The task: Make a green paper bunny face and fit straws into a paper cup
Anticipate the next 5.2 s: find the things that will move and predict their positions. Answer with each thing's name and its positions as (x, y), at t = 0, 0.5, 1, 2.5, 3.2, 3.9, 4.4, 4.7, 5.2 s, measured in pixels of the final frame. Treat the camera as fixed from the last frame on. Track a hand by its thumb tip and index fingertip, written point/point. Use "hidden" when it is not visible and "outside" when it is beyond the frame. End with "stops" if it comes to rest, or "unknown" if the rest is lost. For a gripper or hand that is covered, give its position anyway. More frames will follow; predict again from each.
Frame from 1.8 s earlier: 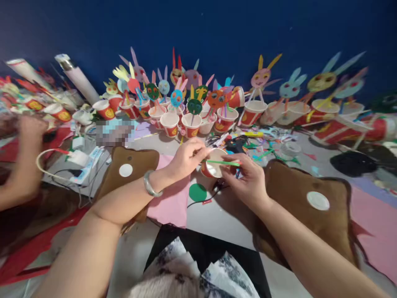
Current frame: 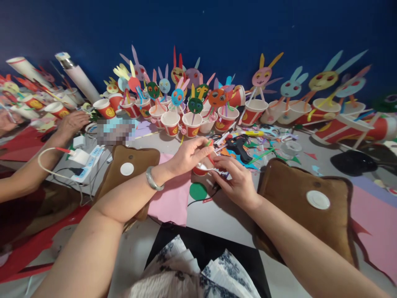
red paper cup with green and orange straws: (202, 166) (203, 165) (202, 165) (217, 156) (219, 157) (220, 155) (216, 160) (210, 161) (214, 158)
left hand: (216, 147)/(210, 154) (214, 143)/(207, 149) (213, 140)/(204, 149) (211, 148)/(204, 149) (211, 150)/(207, 147) (211, 155)/(205, 155) (204, 151)/(201, 148) (198, 151)/(203, 148) (203, 153)/(209, 143)
right hand: (212, 171)/(212, 168) (215, 166)/(218, 161) (217, 165)/(218, 168) (232, 158)/(226, 149) (232, 158)/(227, 148) (233, 158)/(229, 147) (234, 159)/(228, 149) (228, 163)/(220, 154) (229, 161)/(220, 151)

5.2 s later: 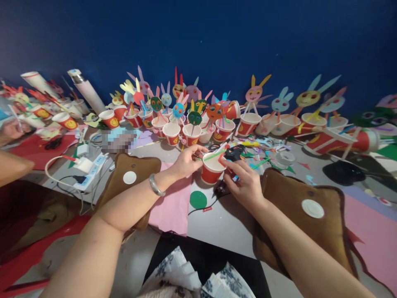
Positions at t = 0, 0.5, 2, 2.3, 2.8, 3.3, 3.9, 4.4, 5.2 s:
left hand: (203, 162)/(207, 153) (204, 161)/(205, 159) (218, 176)/(214, 164) (217, 174)/(216, 163) (219, 174)/(219, 164) (217, 175)/(219, 166) (216, 177)/(220, 163) (216, 175)/(218, 157) (215, 174)/(218, 159)
right hand: (227, 171)/(219, 160) (227, 169)/(226, 160) (220, 171)/(225, 165) (221, 169)/(223, 169) (220, 172)/(221, 166) (220, 168)/(220, 170) (217, 166)/(219, 172) (220, 168)/(217, 170) (215, 171)/(217, 162)

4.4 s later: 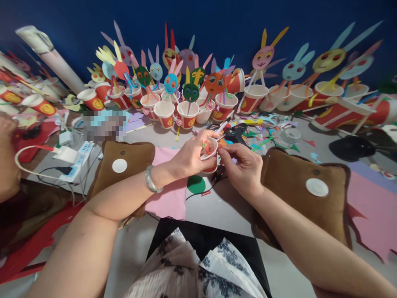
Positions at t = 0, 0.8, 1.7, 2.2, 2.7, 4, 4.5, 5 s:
red paper cup with green and orange straws: (209, 155) (209, 155) (205, 162) (216, 152) (217, 151) (213, 150) (212, 155) (209, 157)
left hand: (216, 158)/(218, 138) (215, 157)/(219, 140) (215, 136)/(209, 140) (210, 139)/(209, 132) (212, 141)/(209, 137) (223, 159)/(223, 135) (219, 145)/(221, 150) (215, 146)/(218, 151)
right hand: (220, 150)/(218, 153) (215, 154)/(217, 143) (213, 156)/(219, 153) (238, 148)/(239, 147) (234, 153)/(233, 154) (231, 148)/(233, 147) (227, 147)/(226, 149) (223, 151)/(225, 151)

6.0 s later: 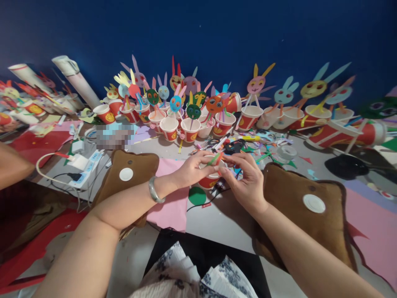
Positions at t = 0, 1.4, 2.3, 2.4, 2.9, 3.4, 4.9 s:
red paper cup with green and orange straws: (210, 173) (223, 171) (219, 173) (219, 174) (217, 175) stops
left hand: (221, 167)/(223, 166) (224, 182)/(223, 154) (218, 167)/(217, 159) (217, 165)/(213, 162) (216, 167)/(208, 167) (216, 167)/(205, 168) (218, 172)/(204, 175)
right hand: (220, 165)/(221, 156) (228, 166)/(222, 166) (222, 164)/(219, 165) (222, 165)/(218, 166) (220, 168)/(215, 168) (220, 168)/(219, 174) (217, 172)/(213, 172)

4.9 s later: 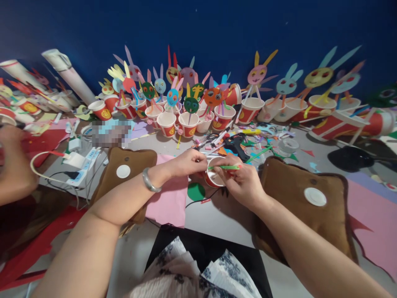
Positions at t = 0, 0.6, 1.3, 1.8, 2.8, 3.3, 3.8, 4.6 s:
red paper cup with green and orange straws: (215, 173) (216, 171) (219, 174) (220, 172) (218, 164) (214, 167) (208, 168) (206, 169)
left hand: (217, 167)/(203, 170) (214, 166)/(202, 168) (218, 168)/(208, 170) (216, 162)/(209, 166) (210, 152)/(203, 161) (209, 145)/(207, 146) (208, 145)/(208, 150) (208, 142)/(204, 143)
right hand: (216, 168)/(212, 168) (217, 165)/(213, 166) (220, 163)/(218, 169) (222, 159)/(219, 161) (221, 163)/(232, 134) (210, 171)/(216, 148) (206, 175)/(210, 153) (205, 177)/(211, 155)

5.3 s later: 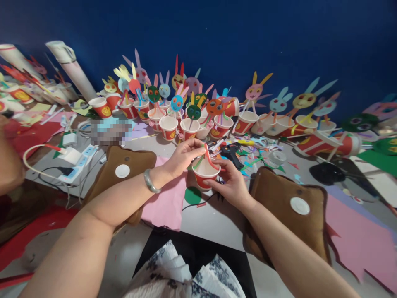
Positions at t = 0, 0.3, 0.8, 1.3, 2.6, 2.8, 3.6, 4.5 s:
right hand: (204, 180)/(210, 162) (204, 179)/(210, 161) (203, 181)/(208, 162) (202, 180)/(209, 161) (219, 166)/(219, 164) (209, 175)/(217, 161) (209, 174)/(212, 163) (208, 176)/(211, 160)

